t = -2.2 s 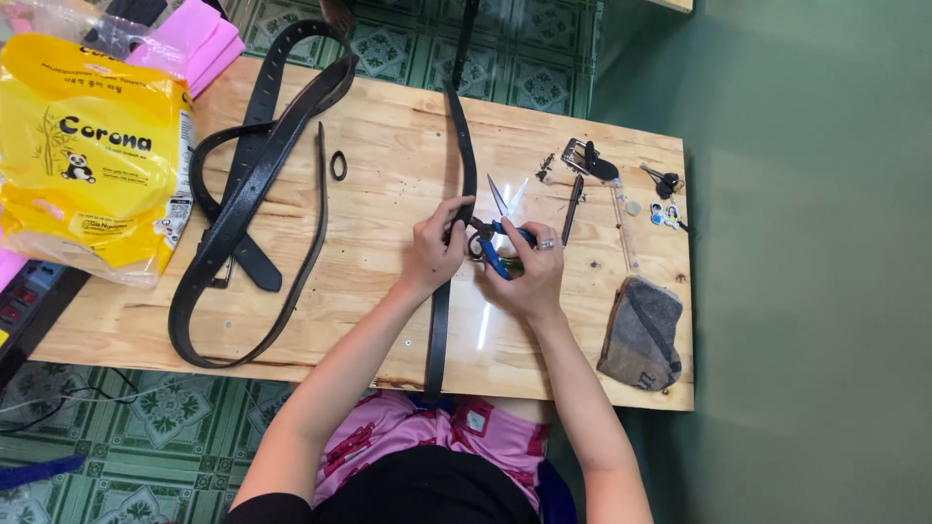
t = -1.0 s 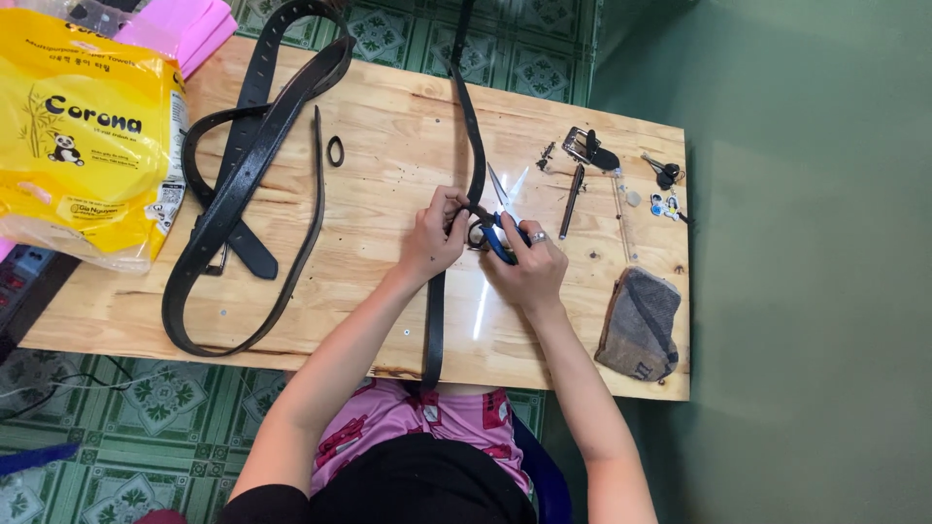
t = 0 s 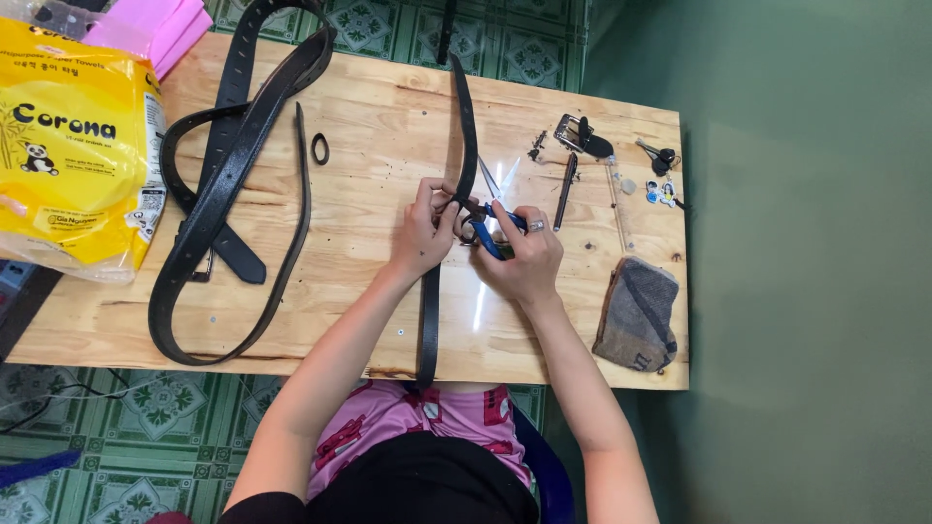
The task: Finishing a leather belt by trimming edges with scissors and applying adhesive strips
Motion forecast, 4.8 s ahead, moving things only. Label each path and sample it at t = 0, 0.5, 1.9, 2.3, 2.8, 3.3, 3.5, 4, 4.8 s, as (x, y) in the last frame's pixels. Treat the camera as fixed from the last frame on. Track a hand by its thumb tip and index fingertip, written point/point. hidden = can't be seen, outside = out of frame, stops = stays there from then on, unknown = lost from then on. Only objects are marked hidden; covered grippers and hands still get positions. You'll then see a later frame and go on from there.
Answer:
blue-handled cutting pliers: (492, 224) (488, 227) (491, 225) (507, 217) (524, 207) (595, 198) (593, 203) (590, 207) (599, 209)
black-handled scissors: (495, 194) (495, 194) (495, 194) (495, 194) (495, 194) (495, 194) (495, 194) (495, 194) (517, 203)
left hand: (458, 202)/(458, 194) (455, 200)/(453, 189) (457, 203)/(455, 168) (457, 204)/(457, 168) (448, 199)/(444, 168) (444, 201)/(446, 174) stops
right hand: (480, 238)/(494, 204) (482, 242)/(490, 211) (481, 238)/(493, 204) (492, 231)/(514, 197) (506, 222)/(540, 186) (569, 210)/(595, 188) (570, 216)/(594, 197) (570, 206)/(581, 198) (526, 221)/(526, 203)

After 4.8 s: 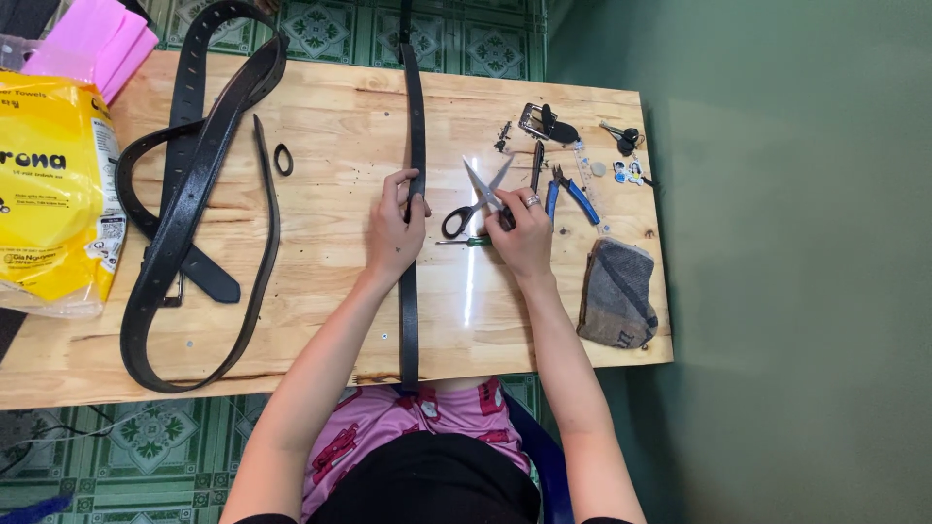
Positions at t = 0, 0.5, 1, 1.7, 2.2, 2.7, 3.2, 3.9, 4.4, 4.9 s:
black-handled scissors: (486, 196) (489, 197) (506, 197) (530, 184) (526, 182) (525, 184) (519, 190) (530, 198) (518, 197) (520, 200)
left hand: (414, 199)/(417, 175) (414, 198)/(420, 181) (394, 196)/(399, 173) (395, 197)/(398, 172) (410, 193)/(416, 173) (408, 187)/(421, 174) (405, 180)/(416, 179) stops
right hand: (498, 213)/(496, 195) (500, 209)/(496, 199) (511, 205)/(506, 195) (541, 188)/(530, 191) (532, 187)/(526, 187) (528, 190)/(525, 186) (520, 195)/(518, 194) (528, 200)/(530, 195) (515, 200)/(494, 220) (524, 197)/(501, 221)

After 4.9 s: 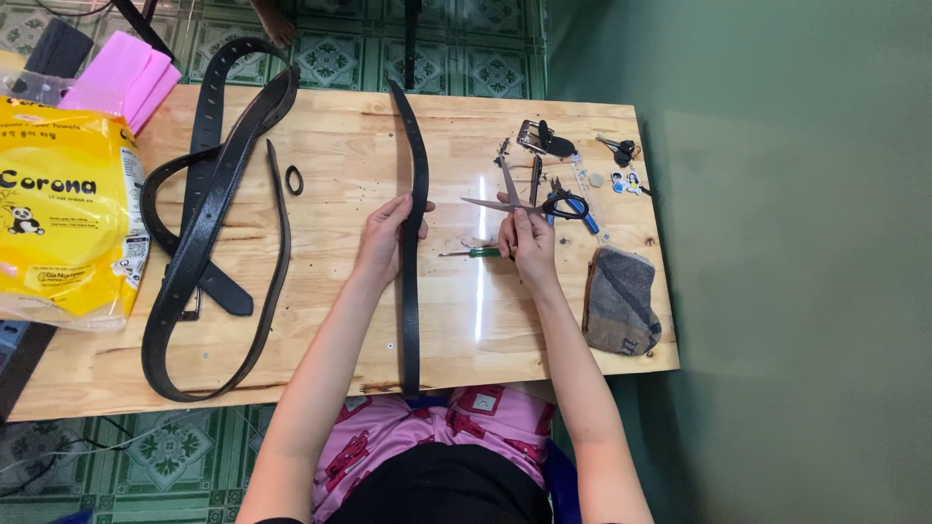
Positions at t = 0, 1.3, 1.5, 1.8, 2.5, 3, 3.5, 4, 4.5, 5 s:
black-handled scissors: (515, 207) (466, 224) (462, 222) (457, 225) (442, 222) stops
right hand: (521, 205)/(499, 228) (473, 234)/(476, 234) (482, 239)/(474, 229) (478, 231)/(451, 208) (456, 232)/(455, 228) (465, 225)/(447, 209) (466, 212)/(441, 199) (436, 216)/(430, 234) (439, 226)/(451, 235) (450, 220)/(425, 202)

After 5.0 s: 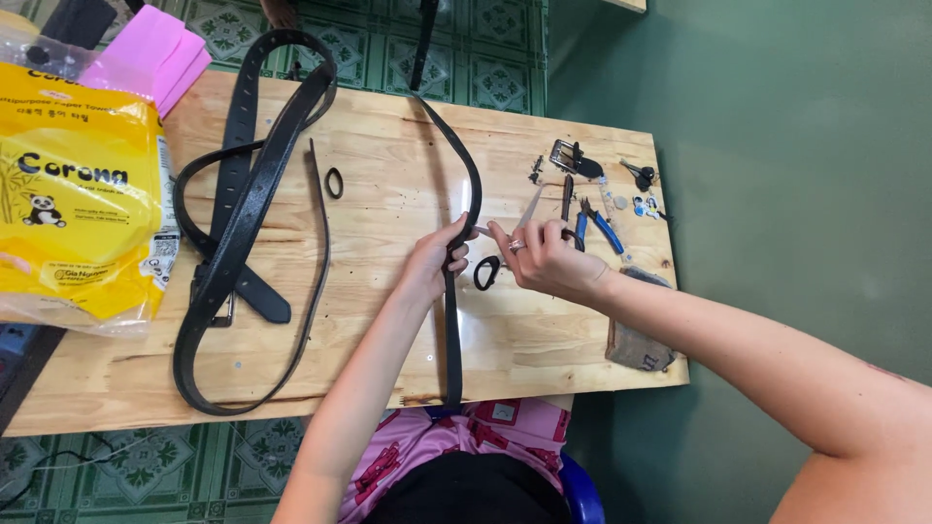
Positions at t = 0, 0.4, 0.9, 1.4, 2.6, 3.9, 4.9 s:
right hand: (524, 243)/(497, 224) (506, 238)/(504, 256) (523, 246)/(509, 229) (507, 241)/(511, 245) (531, 229)/(523, 218) (528, 237)/(524, 239) (530, 247)/(529, 243)

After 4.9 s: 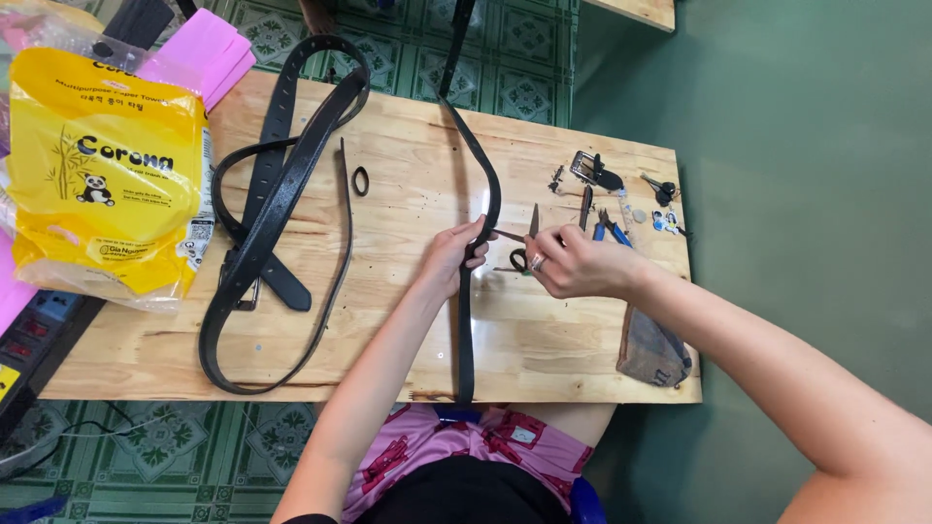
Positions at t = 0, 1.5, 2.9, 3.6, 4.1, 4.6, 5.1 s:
right hand: (545, 250)/(544, 246) (538, 242)/(536, 238) (530, 246)/(529, 260) (533, 252)/(545, 265) (548, 263)/(546, 218) (543, 236)/(552, 236) (532, 249)/(533, 257)

